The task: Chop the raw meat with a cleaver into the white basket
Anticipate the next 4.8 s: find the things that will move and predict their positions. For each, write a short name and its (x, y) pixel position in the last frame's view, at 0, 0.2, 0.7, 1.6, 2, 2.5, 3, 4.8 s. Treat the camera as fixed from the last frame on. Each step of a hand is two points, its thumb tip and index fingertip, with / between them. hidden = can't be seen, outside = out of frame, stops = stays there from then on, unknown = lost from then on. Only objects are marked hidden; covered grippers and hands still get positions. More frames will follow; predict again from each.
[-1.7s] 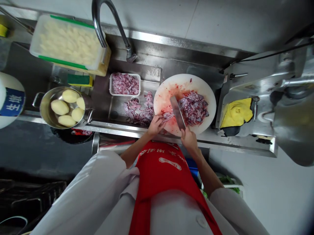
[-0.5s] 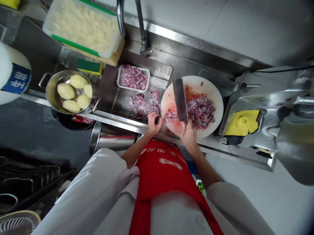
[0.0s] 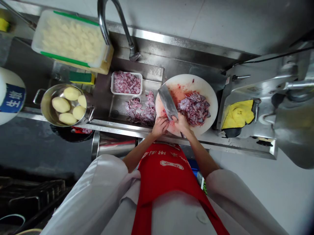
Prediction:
steel cleaver: (168, 103) (198, 102) (199, 128) (207, 118) (197, 125) (180, 122) (171, 103) (186, 120)
small handful of raw meat: (165, 116) (184, 109) (183, 102) (179, 97) (181, 99) (180, 100) hidden hidden
left hand: (169, 125)/(170, 124) (177, 114)/(178, 113) (179, 101)/(176, 99) (183, 106)/(185, 105) (181, 105)/(181, 97) (182, 112)/(180, 106) (114, 61)/(117, 61) unknown
right hand: (174, 118)/(175, 117) (196, 120)/(197, 117) (200, 145)/(200, 144) (210, 136)/(210, 136) (199, 139)/(198, 140) (178, 133)/(175, 132) (172, 121)/(171, 121) (190, 136)/(190, 135)

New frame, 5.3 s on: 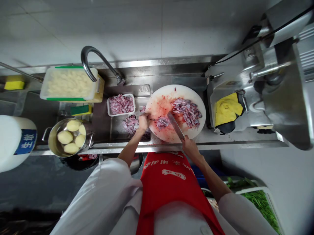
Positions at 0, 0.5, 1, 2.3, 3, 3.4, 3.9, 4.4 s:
steel cleaver: (176, 126) (178, 127) (177, 128) (159, 118) (156, 121) (185, 118) (183, 123) (166, 121)
small handful of raw meat: (162, 121) (162, 121) (162, 125) (156, 129) (160, 128) (165, 126) stops
right hand: (183, 140)/(183, 141) (185, 140)/(185, 141) (186, 140)/(188, 140) (166, 131)/(167, 131) (164, 135)/(165, 135) (189, 133)/(190, 133) (191, 136)/(191, 136) (180, 129)/(181, 128)

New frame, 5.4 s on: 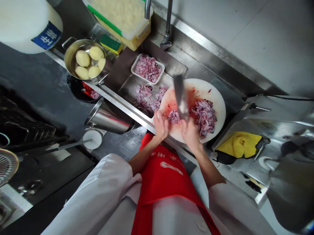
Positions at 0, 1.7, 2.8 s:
steel cleaver: (181, 98) (199, 105) (192, 135)
small handful of raw meat: (174, 117) (154, 54) hidden
left hand: (167, 120)/(161, 110) (163, 54)/(164, 58) (202, 131)/(206, 121)
right hand: (182, 122)/(184, 122) (190, 122)/(190, 122) (188, 132)/(186, 133)

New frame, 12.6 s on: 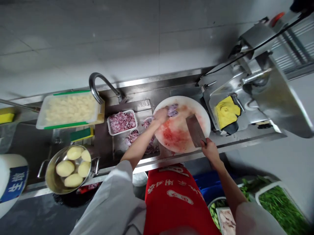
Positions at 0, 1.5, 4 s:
left hand: (167, 117)/(167, 111) (146, 133)/(146, 131) (145, 127)/(145, 129)
right hand: (201, 142)/(202, 143) (203, 143)/(207, 147) (199, 144)/(203, 149)

